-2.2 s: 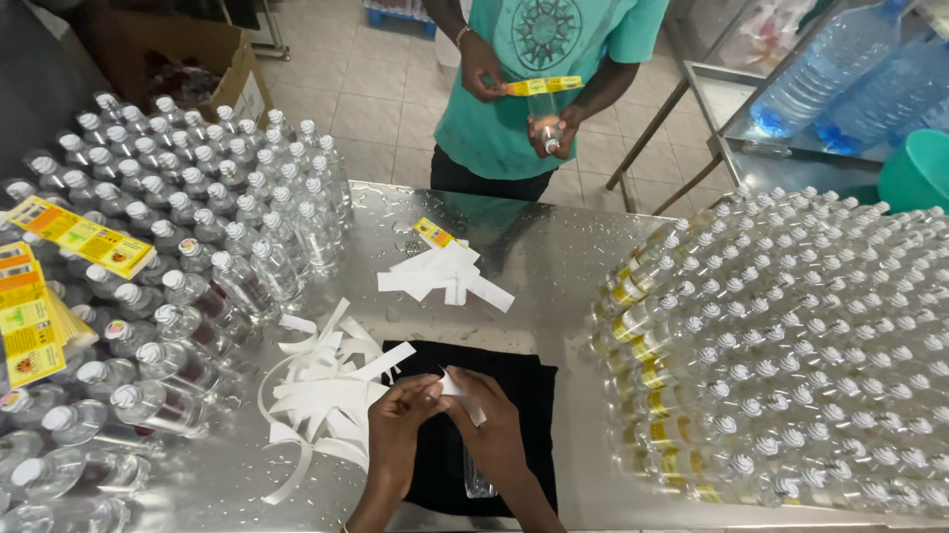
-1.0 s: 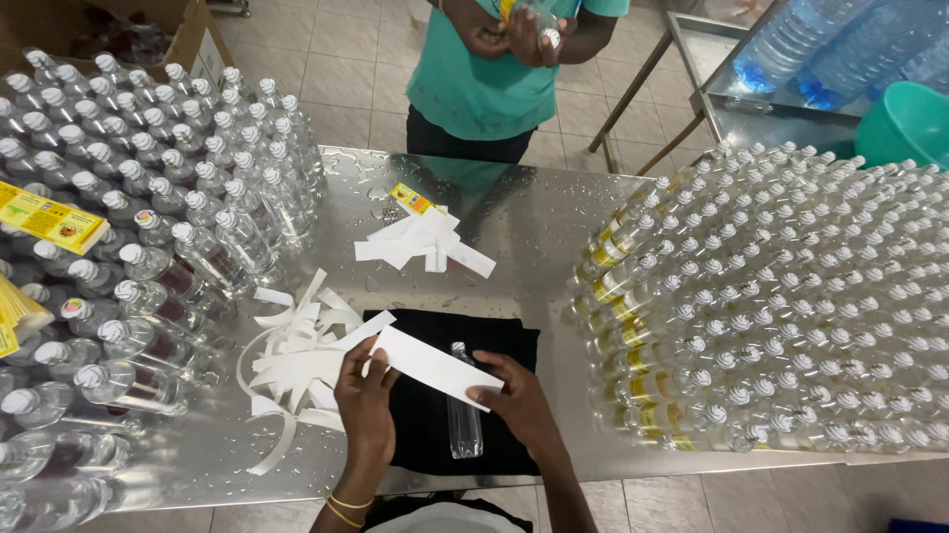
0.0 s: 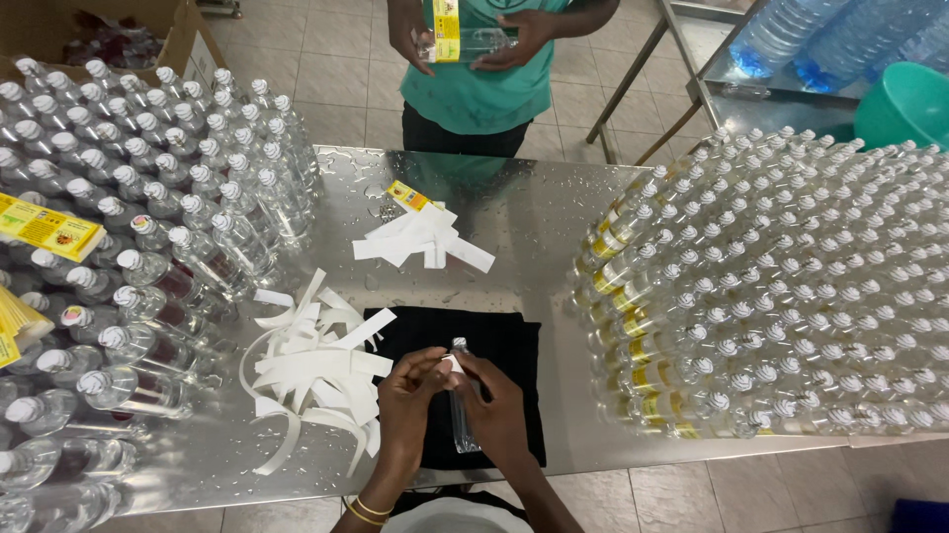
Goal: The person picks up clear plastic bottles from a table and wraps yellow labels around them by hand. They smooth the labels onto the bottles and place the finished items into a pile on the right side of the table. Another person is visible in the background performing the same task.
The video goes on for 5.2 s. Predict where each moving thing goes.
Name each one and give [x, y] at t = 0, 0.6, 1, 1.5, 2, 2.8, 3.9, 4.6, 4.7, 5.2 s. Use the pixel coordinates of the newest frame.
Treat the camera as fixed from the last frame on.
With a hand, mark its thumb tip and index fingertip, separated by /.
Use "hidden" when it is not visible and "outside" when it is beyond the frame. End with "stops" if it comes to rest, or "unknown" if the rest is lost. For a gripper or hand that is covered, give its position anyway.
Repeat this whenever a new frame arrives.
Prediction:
yellow label: [451, 366] [448, 362] [433, 381] [452, 369] [443, 390] [489, 352] [466, 416] stops
white backing strip: hidden hidden hidden hidden [436, 389] [288, 351] [328, 346] stops
left hand: [447, 366]/[445, 351] [380, 350]/[377, 349] [427, 355]/[420, 336] [410, 382]/[425, 372] [430, 370]/[438, 366] [313, 343]/[278, 341] [451, 421]/[447, 423] [450, 426]/[445, 429] stops
right hand: [455, 377]/[453, 354] [501, 377]/[504, 378] [464, 365]/[460, 354] [472, 361]/[465, 357] [445, 374]/[436, 374] [508, 356]/[503, 347] [500, 413]/[497, 415] stops

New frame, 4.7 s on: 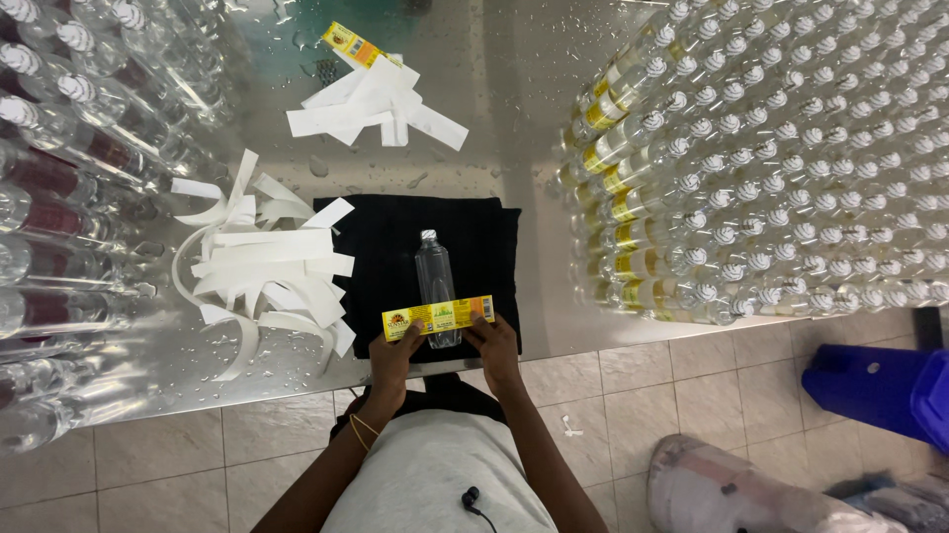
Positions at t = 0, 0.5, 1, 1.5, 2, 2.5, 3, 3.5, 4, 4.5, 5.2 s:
clear plastic bottle: [436, 287] [436, 287] [435, 290] [423, 306] [487, 293] [551, 296] [574, 260] hidden hidden hidden hidden
yellow label: [437, 317] [438, 320] [445, 317] [458, 332] [473, 314] [508, 300] [549, 270] hidden hidden hidden hidden
clear plastic bottle: hidden hidden hidden hidden hidden hidden hidden hidden outside [18, 334] [420, 302]
left hand: [423, 323]/[418, 324] [425, 325]/[418, 326] [426, 324]/[423, 322] [437, 296]/[424, 291] [503, 323]/[452, 241] [521, 333]/[501, 282] [515, 316]/[492, 266] [376, 345]/[356, 319] outside outside outside
right hand: [471, 311]/[469, 311] [470, 312]/[469, 314] [443, 325]/[477, 308] [442, 342]/[465, 301] [487, 314]/[524, 249] [543, 306]/[579, 269] [569, 259]/[599, 231] [611, 179]/[670, 168] [293, 257]/[291, 220] [58, 342]/[24, 288] [423, 261]/[438, 241]

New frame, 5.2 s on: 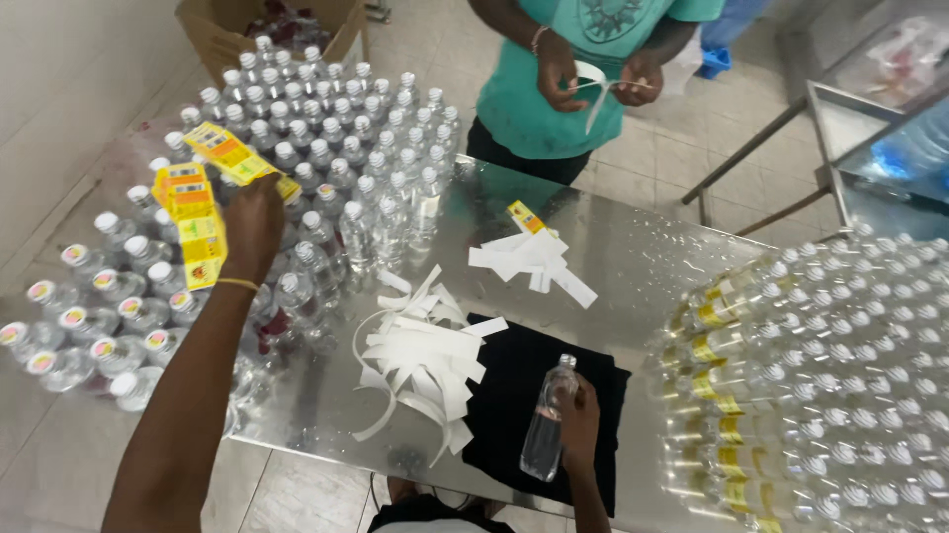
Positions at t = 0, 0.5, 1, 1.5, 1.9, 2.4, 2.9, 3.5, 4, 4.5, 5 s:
yellow label: [243, 163] [543, 309] [610, 380] [612, 391] [617, 401] [604, 395] [610, 416] [597, 418] [598, 383] [615, 377] [556, 390]
white backing strip: hidden hidden hidden hidden hidden hidden hidden [572, 407] [474, 353] [408, 392] [408, 392]
left hand: [273, 200]/[278, 175] [490, 295]/[485, 273] [577, 367]/[573, 348] [575, 379]/[575, 361] [586, 389]/[589, 380] [564, 355]/[564, 349] [588, 390]/[585, 372] [569, 388]/[576, 397] [435, 336]/[445, 341] [517, 382]/[516, 356] [531, 402]/[517, 378]
right hand: [558, 385]/[568, 374] [576, 385]/[590, 365] [581, 385]/[589, 356] [602, 384]/[601, 366] [610, 381]/[600, 372] [640, 419]/[647, 405] [621, 399]/[608, 390] [597, 407]/[585, 404] [645, 405]/[631, 398] [624, 389]/[616, 378] [577, 438]/[555, 428]

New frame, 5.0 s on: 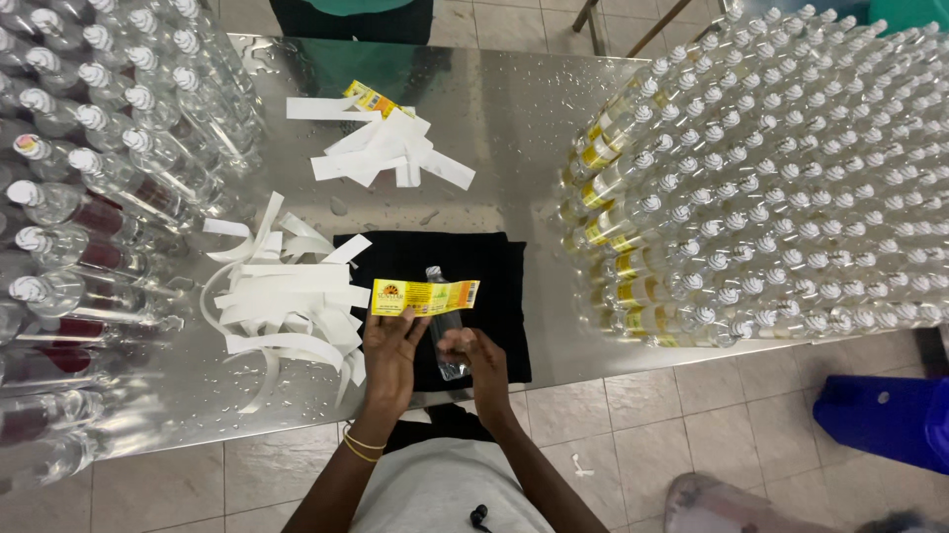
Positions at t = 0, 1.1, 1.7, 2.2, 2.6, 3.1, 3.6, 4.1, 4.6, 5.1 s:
clear plastic bottle: [446, 326] [446, 326] [446, 326] [447, 320] [431, 321] [456, 319] [520, 302] [553, 306] [630, 261] hidden
yellow label: [424, 298] [445, 350] [446, 351] [455, 345] [458, 343] [472, 353] [485, 321] [531, 319] hidden hidden
left hand: [410, 314]/[394, 292] [419, 348]/[415, 353] [419, 349]/[414, 355] [434, 345]/[427, 350] [436, 316]/[418, 309] [472, 321]/[451, 299] [507, 333]/[479, 282] [535, 341]/[533, 302] [373, 366]/[352, 332] outside
right hand: [464, 334]/[444, 330] [464, 343]/[465, 351] [466, 342]/[467, 350] [452, 350]/[477, 342] [462, 359]/[508, 315] [483, 326]/[473, 300] [522, 297]/[545, 275] [548, 311]/[569, 276] [609, 240]/[658, 236] [228, 309]/[218, 266]

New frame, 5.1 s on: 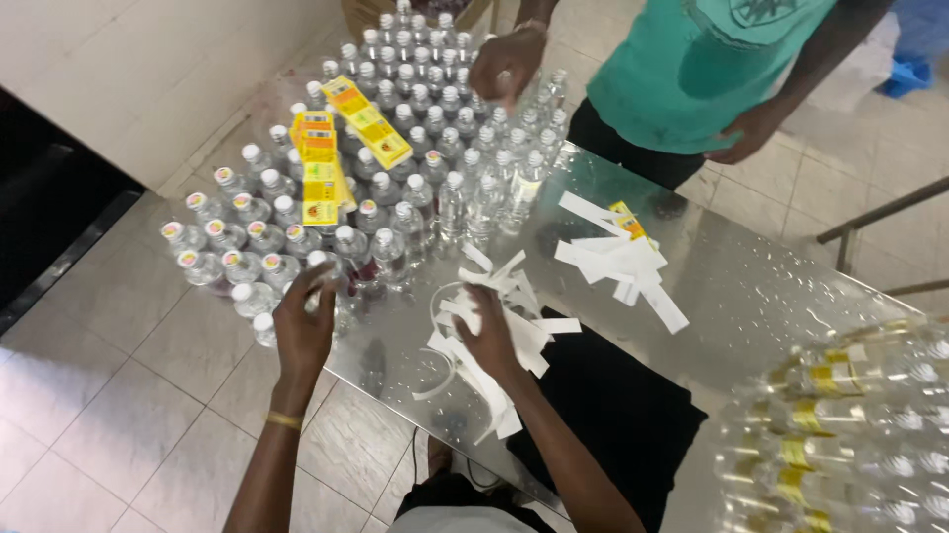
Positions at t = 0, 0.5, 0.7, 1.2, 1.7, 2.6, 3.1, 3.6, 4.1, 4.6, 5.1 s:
clear plastic bottle: [390, 256] [404, 277] [461, 324] [626, 454] [600, 432] [585, 430] stops
yellow label: hidden hidden [370, 118] [377, 123] [583, 332] [627, 419] [619, 441] [612, 453] [599, 409] [661, 424] [582, 406]
white backing strip: hidden hidden hidden hidden hidden hidden hidden [598, 430] [562, 372] [496, 327] [496, 327]
left hand: [334, 286]/[330, 267] [381, 213]/[384, 191] [396, 186]/[394, 154] [390, 146]/[394, 141] [549, 331]/[545, 298] [571, 379]/[569, 370] [625, 417]/[618, 393] [593, 405]/[612, 410] [543, 356]/[556, 374] [549, 361]/[541, 338] [566, 405]/[555, 391]
right hand: [458, 318]/[473, 286] [393, 290]/[420, 259] [450, 330]/[498, 298] [643, 426]/[663, 424] [613, 396]/[633, 377] [661, 449]/[656, 453] [640, 432]/[632, 425] [616, 427]/[608, 418] [634, 426]/[628, 417] [673, 434]/[664, 426] [612, 454]/[599, 440]

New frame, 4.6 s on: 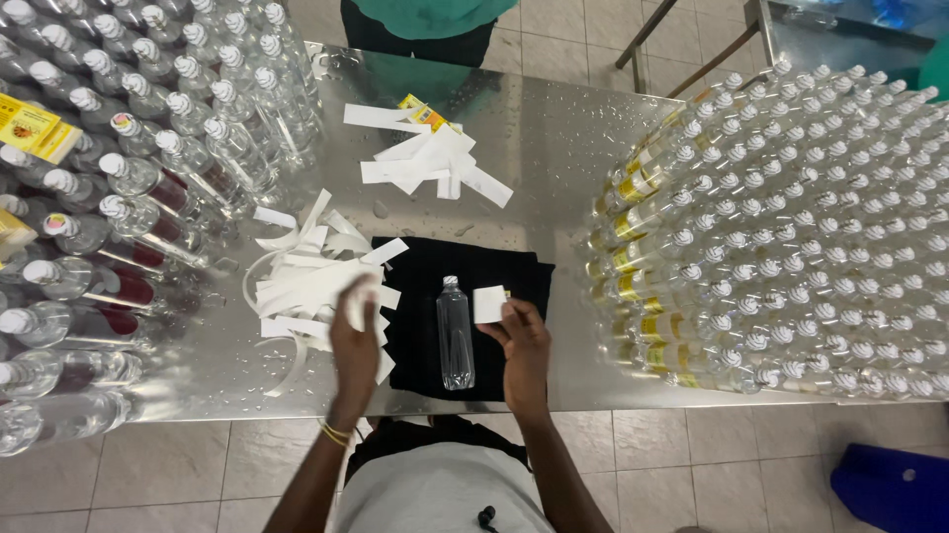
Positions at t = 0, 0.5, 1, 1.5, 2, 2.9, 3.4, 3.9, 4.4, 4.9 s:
clear plastic bottle: [455, 335] [455, 335] [455, 335] [455, 335] [455, 335] [457, 340] [541, 339] [586, 356] [669, 336] hidden
yellow label: [491, 305] [432, 319] [457, 356] [456, 357] [457, 359] [480, 373] [520, 354] [565, 367] hidden hidden
left hand: [372, 296]/[358, 276] [417, 326]/[406, 316] [434, 360]/[427, 362] [435, 358]/[424, 363] [437, 359]/[425, 366] [483, 333]/[466, 332] [538, 361]/[504, 295] [566, 391]/[567, 353] [400, 353]/[389, 326] [45, 218]/[18, 184]
right hand: [508, 307]/[500, 303] [472, 348]/[461, 340] [479, 354]/[481, 357] [480, 357]/[480, 358] [476, 358]/[478, 361] [485, 352]/[485, 329] [532, 337]/[562, 312] [579, 358]/[612, 333] [654, 306]/[702, 341] [183, 265]/[172, 201]

